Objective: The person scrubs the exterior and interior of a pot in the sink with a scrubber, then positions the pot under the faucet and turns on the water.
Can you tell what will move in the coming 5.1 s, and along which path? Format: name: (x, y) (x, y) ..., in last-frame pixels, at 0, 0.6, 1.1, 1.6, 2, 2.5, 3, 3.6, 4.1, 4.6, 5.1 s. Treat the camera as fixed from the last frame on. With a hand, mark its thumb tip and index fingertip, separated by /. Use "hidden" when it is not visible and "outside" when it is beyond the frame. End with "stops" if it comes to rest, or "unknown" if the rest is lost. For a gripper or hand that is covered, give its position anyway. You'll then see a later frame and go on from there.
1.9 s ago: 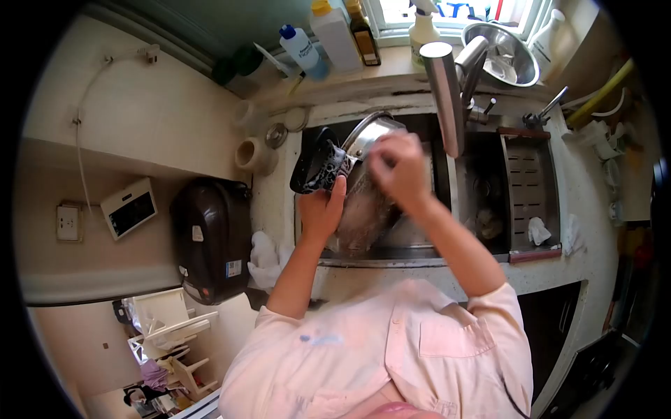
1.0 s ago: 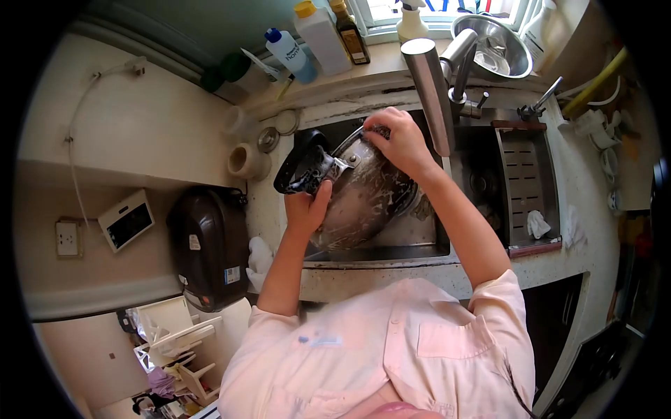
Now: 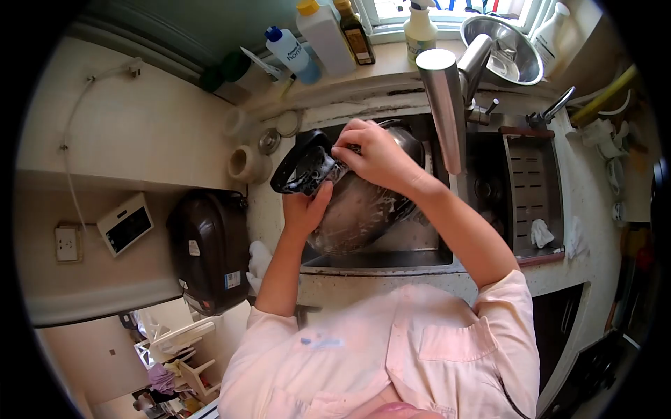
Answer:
steel wok with black handles: (359, 194) (356, 192) (347, 192) (350, 183) (345, 189) (339, 193) (335, 190) (344, 192) (358, 189) (357, 189) (356, 195)
steel wool scrubber: (351, 151) (369, 164) (381, 164) (364, 195) (383, 179) (390, 200) (387, 188) (384, 149) (377, 124) (372, 125) (386, 149)
left hand: (325, 182)/(318, 169) (316, 176)/(314, 184) (307, 176)/(304, 199) (296, 160)/(302, 173) (297, 175)/(297, 171) (294, 184)/(283, 176) (294, 184)/(286, 176) (303, 208)/(299, 217) (325, 209)/(313, 200) (330, 206)/(321, 195) (338, 208)/(331, 195)
right hand: (335, 155)/(340, 150) (355, 161)/(362, 162) (366, 162)/(371, 159) (359, 202)/(364, 190) (377, 190)/(387, 172) (386, 206)/(393, 189) (383, 192)/(391, 177) (379, 156)/(380, 142) (370, 125)/(367, 118) (375, 128)/(369, 119) (375, 161)/(372, 146)

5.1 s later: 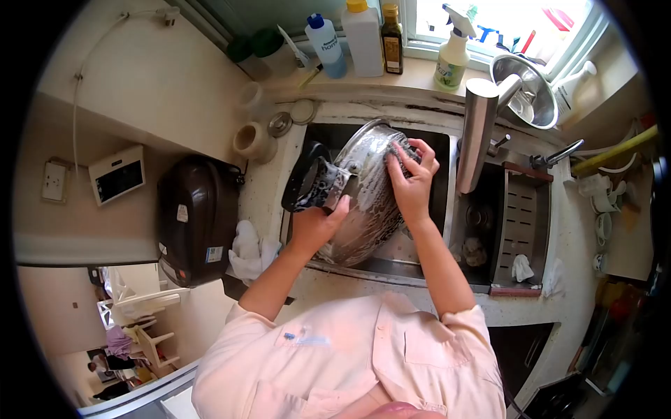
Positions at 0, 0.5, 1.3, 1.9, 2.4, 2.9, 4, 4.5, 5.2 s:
steel wok with black handles: (365, 194) (368, 199) (368, 201) (370, 195) (371, 211) (363, 206) (342, 181) (360, 177) (366, 174)
steel wool scrubber: (404, 156) (406, 150) (383, 139) (399, 134) (402, 141) hidden (417, 144) (433, 120) (407, 96)
left hand: (345, 203)/(341, 189) (346, 208)/(341, 193) (342, 201)/(337, 179) (338, 194)/(337, 177) (364, 171)/(371, 189) (346, 181)/(350, 190) (269, 229)/(266, 242) (291, 240)/(287, 245) (332, 249)/(330, 242)
right hand: (391, 165)/(391, 151) (397, 146)/(398, 135) (373, 144)/(376, 138) (390, 138)/(390, 130) (391, 140)/(394, 136) (433, 167)/(433, 165) (426, 121)/(417, 113) (436, 91)/(433, 79) (388, 89)/(390, 64)

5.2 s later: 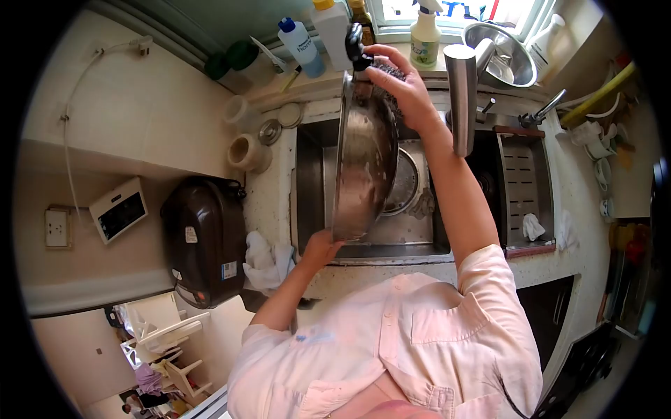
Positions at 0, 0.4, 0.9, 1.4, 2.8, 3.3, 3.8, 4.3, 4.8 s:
steel wok with black handles: (364, 159) (353, 189) (347, 201) (339, 214) (378, 179) (347, 181) (367, 172) (371, 173) (367, 169)
steel wool scrubber: (389, 76) (344, 119) (324, 146) (309, 149) (404, 217) (401, 183) (382, 192) (385, 165) (397, 156)
left hand: (344, 241)/(341, 234) (358, 254)/(360, 245) (358, 262)/(362, 249) (266, 131)/(274, 124) (279, 148)/(283, 139) (252, 171)/(261, 164) (267, 152)/(271, 166) (284, 149)/(287, 160) (279, 138)/(284, 133)
right hand: (370, 73)/(367, 50) (325, 139)/(325, 113) (313, 166)/(306, 144) (298, 169)/(303, 129) (406, 199)/(389, 198) (406, 171)/(407, 169) (381, 203)/(376, 186) (383, 166)/(382, 147) (399, 165)/(400, 147)

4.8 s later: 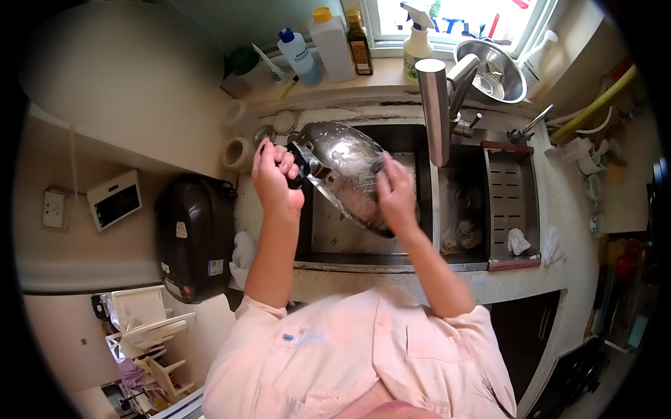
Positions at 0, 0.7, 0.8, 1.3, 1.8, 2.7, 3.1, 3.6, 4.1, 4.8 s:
steel wok with black handles: (348, 175) (353, 174) (353, 174) (349, 175) (358, 166) (363, 174) stops
steel wool scrubber: (379, 166) (357, 145) (370, 134) (355, 135) (358, 187) (378, 225) (364, 203) (369, 193) (375, 185) (361, 194)
left hand: (268, 142)/(273, 138) (286, 146)/(289, 132) (287, 148)/(292, 135) (284, 144)/(285, 132) (293, 134)/(297, 124) (305, 134)/(304, 123) (319, 139)/(313, 126) (323, 138)/(316, 127) (318, 134)/(311, 123) (321, 141)/(314, 128)
right hand: (380, 174)/(382, 157) (363, 150)/(361, 132) (371, 137)/(369, 125) (354, 141)/(353, 131) (348, 195)/(343, 186) (369, 237)/(362, 228) (359, 201)/(360, 196) (364, 190)/(366, 188) (369, 177)/(374, 177) (354, 186)/(363, 187)

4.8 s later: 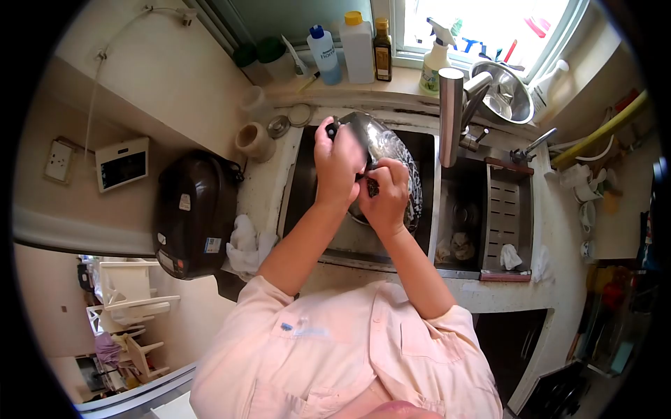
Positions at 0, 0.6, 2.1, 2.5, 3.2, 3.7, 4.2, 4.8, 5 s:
steel wool scrubber: (373, 183) (389, 161) (386, 176) (383, 171) (409, 168) (378, 174) (398, 220) (381, 211) (400, 219)
left hand: (345, 128)/(338, 117) (336, 123)/(324, 116) (339, 126)/(330, 116) (340, 125)/(327, 117) (352, 131)/(340, 121) (336, 128)/(323, 119) (315, 118)/(314, 113) (304, 123)/(304, 133) (301, 123)/(306, 120)
right hand: (368, 175)/(376, 177) (385, 151)/(392, 154) (384, 166)/(391, 167) (381, 165)/(387, 167) (404, 165)/(411, 168) (378, 166)/(383, 168) (391, 222)/(396, 221) (374, 214)/(379, 213) (397, 219)/(404, 217)

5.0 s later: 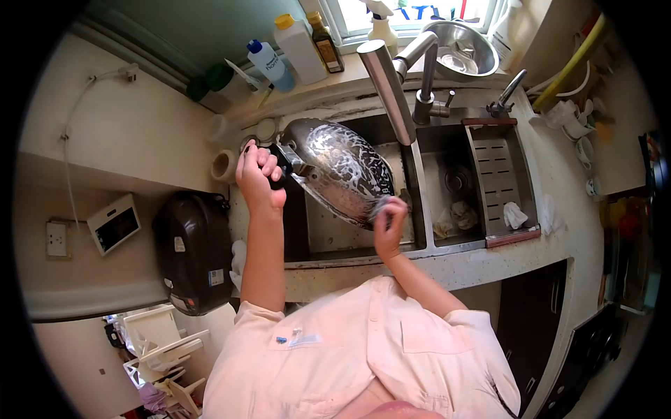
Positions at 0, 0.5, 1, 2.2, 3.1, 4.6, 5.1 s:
steel wok with black handles: (338, 172) (323, 167) (313, 169) (317, 170) (330, 169) (339, 167) (336, 164)
steel wool scrubber: (382, 208) (365, 170) (336, 137) (323, 149) (364, 115) hidden (343, 166)
left hand: (250, 145)/(255, 140) (246, 144)/(252, 138) (244, 168)/(247, 157) (266, 169)/(275, 154) (263, 184)/(270, 171) (251, 168)/(262, 161) (259, 168)/(269, 161)
right hand: (379, 209)/(385, 205) (361, 169)/(368, 164) (334, 134)/(331, 130) (319, 147)/(317, 140) (358, 115)/(360, 117) (373, 167)/(381, 154) (342, 188)/(345, 158)

